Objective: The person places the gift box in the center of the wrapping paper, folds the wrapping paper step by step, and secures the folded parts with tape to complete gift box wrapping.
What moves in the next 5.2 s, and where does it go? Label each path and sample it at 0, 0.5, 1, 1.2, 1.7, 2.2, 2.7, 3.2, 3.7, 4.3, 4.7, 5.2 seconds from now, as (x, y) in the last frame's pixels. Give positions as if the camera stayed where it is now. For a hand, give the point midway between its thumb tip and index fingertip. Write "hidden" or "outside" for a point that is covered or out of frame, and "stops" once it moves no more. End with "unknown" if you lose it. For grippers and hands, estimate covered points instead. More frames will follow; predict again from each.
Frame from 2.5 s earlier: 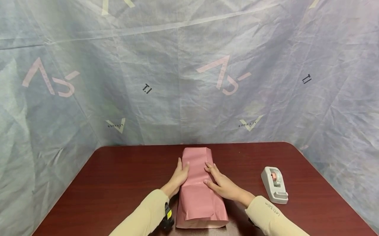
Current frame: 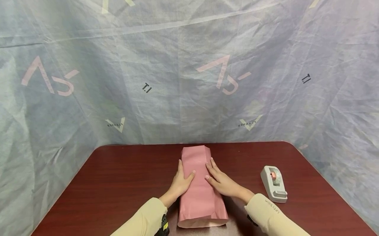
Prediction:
right hand: (207, 170) (235, 169) (278, 181) (282, 186) (282, 186) (284, 185) (285, 184) (285, 186) (284, 191) (284, 195) (283, 195) (282, 200)

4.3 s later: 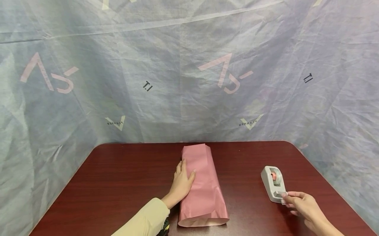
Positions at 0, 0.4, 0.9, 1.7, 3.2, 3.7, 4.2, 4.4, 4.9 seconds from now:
piece of clear tape: (282, 198) (281, 198) (282, 202) (256, 177) (205, 162) (206, 163) (209, 165) (209, 166) hidden
right hand: (285, 195) (284, 195) (283, 200) (257, 177) (205, 165) (205, 165) (212, 165) (213, 165) (208, 167)

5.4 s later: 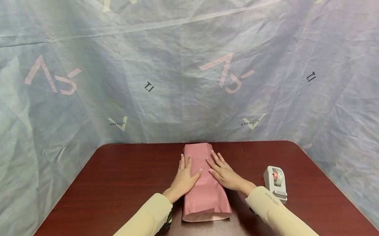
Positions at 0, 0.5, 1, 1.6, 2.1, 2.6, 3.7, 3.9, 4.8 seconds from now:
left hand: (197, 163) (199, 169) (198, 177) stops
right hand: (210, 166) (209, 169) (210, 178) (211, 179) (210, 180) (209, 181) (219, 190) (220, 194) (222, 203)

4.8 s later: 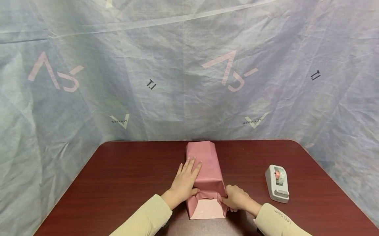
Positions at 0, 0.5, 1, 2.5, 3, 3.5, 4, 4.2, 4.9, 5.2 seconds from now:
left hand: (201, 176) (201, 177) (202, 176) (200, 176) (189, 181) (189, 188) (190, 193) (189, 195) (189, 200) (188, 195)
right hand: (224, 201) (221, 194) (221, 195) (209, 177) (208, 177) unknown

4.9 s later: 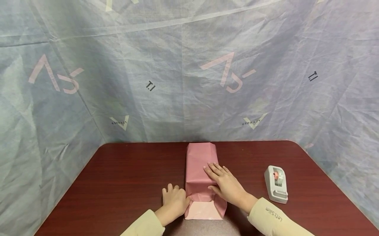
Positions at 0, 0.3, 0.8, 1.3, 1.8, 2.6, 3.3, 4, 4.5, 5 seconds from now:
left hand: (188, 200) (187, 196) (188, 197) (187, 196) (194, 178) (195, 178) unknown
right hand: (207, 178) (207, 177) (207, 178) (207, 177) (207, 178) (219, 176) (218, 181) (217, 184) (213, 183) (214, 181)

